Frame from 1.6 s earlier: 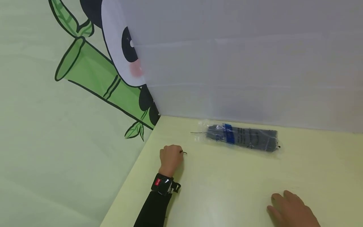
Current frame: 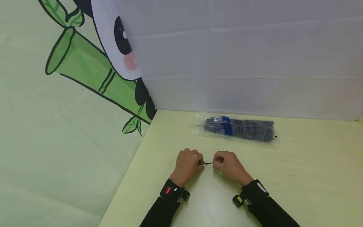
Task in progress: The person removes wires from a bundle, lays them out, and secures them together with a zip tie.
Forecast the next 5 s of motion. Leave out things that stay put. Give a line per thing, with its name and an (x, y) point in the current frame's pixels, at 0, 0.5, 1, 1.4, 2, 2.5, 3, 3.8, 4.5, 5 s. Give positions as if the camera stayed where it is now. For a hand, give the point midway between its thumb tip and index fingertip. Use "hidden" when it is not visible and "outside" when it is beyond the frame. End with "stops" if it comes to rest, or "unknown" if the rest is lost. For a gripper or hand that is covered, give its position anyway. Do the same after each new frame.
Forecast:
bundle of multicolored wires: (201, 163) hidden hidden hidden hidden hidden hidden (163, 146) stops
black wire: (209, 163) (215, 165) (212, 167) (215, 164) (229, 159) (229, 160) (231, 163) (242, 166) (250, 164) (250, 170)
left hand: (196, 165) (185, 156) (189, 159) (181, 157) (180, 153) (177, 149) (174, 149) (180, 142) (198, 176) (185, 162)
right hand: (209, 163) (234, 161) (218, 172) (236, 173) (268, 169) (274, 171) (283, 173) (293, 177) (295, 180) (305, 181)

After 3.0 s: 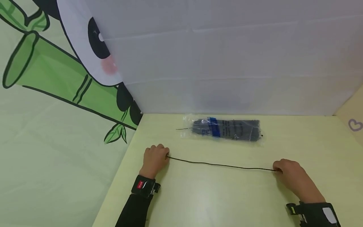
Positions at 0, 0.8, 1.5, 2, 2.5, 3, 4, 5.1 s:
bundle of multicolored wires: hidden (149, 154) (149, 154) (149, 154) (149, 154) (149, 154) (150, 150) (174, 148)
black wire: (220, 165) (231, 168) (239, 166) (240, 172) (241, 172) (237, 182) (233, 188) (228, 191)
left hand: (161, 155) (167, 148) (187, 182) (174, 169) (173, 167) (174, 170) (147, 156) (164, 149)
right hand: (270, 173) (280, 176) (282, 179) (291, 179) (295, 180) (287, 180) (279, 181) (260, 170)

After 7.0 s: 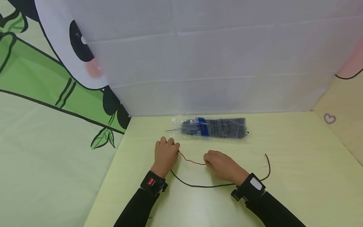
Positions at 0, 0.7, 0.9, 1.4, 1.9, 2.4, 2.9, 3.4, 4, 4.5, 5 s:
bundle of multicolored wires: (179, 155) (175, 150) (174, 148) (179, 148) (177, 149) (175, 150) (179, 147) (186, 146) (169, 143) (176, 138) (184, 143)
red wire: (192, 161) (192, 157) (196, 156) (201, 153) (199, 157) (205, 157) (210, 154) (210, 157) (207, 162) (206, 157) (209, 154)
left hand: (170, 148) (167, 146) (168, 147) (173, 147) (167, 147) (170, 152) (172, 147) (181, 150) (182, 152) (181, 144) (180, 152)
right hand: (201, 165) (205, 164) (211, 164) (213, 159) (214, 164) (224, 163) (227, 161) (226, 163) (221, 168) (222, 169) (224, 163)

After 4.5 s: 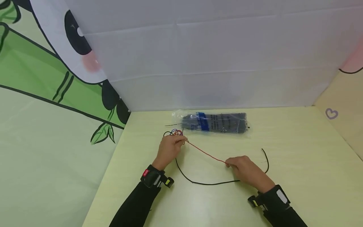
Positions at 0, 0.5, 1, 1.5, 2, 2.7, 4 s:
bundle of multicolored wires: (175, 134) (184, 138) (182, 138) (181, 139) (179, 140) (174, 133) (170, 138)
left hand: (181, 140) (179, 148) (178, 141) (167, 141) (168, 143) (162, 139) (149, 138)
right hand: (223, 165) (225, 159) (227, 159) (233, 162) stops

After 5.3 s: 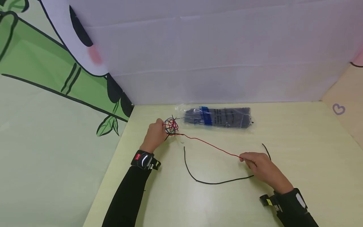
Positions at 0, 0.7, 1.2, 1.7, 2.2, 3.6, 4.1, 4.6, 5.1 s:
bundle of multicolored wires: (171, 126) (167, 126) (159, 127) (161, 127) (160, 130) stops
black wire: (224, 182) (224, 182) (224, 182) (224, 182) (224, 182) (224, 182) (224, 182) (225, 160) (225, 157)
red wire: (209, 144) (210, 146) (220, 145) (228, 136) (223, 146) (233, 155) (229, 166) (226, 160) (226, 156)
left hand: (159, 127) (153, 126) (146, 130) (149, 130) unknown
right hand: (236, 161) (241, 160) (267, 155) (268, 158) (269, 160) (285, 159) (271, 159) (269, 161) (273, 164)

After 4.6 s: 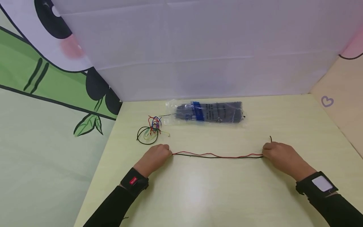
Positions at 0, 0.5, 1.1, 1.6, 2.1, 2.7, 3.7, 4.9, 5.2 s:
bundle of multicolored wires: (152, 129) (152, 129) (152, 129) (152, 129) (153, 127) hidden (159, 127) stops
black wire: hidden hidden hidden (148, 143) (144, 120) (175, 119) (200, 127) (230, 142) (227, 158)
left hand: (162, 155) (163, 154) (169, 157) (138, 129) (132, 122) (164, 120) (152, 131) (191, 143) (178, 158)
right hand: (260, 156) (264, 158) (257, 155) (253, 156) (250, 159) (236, 151) (238, 133) (259, 149) (263, 163)

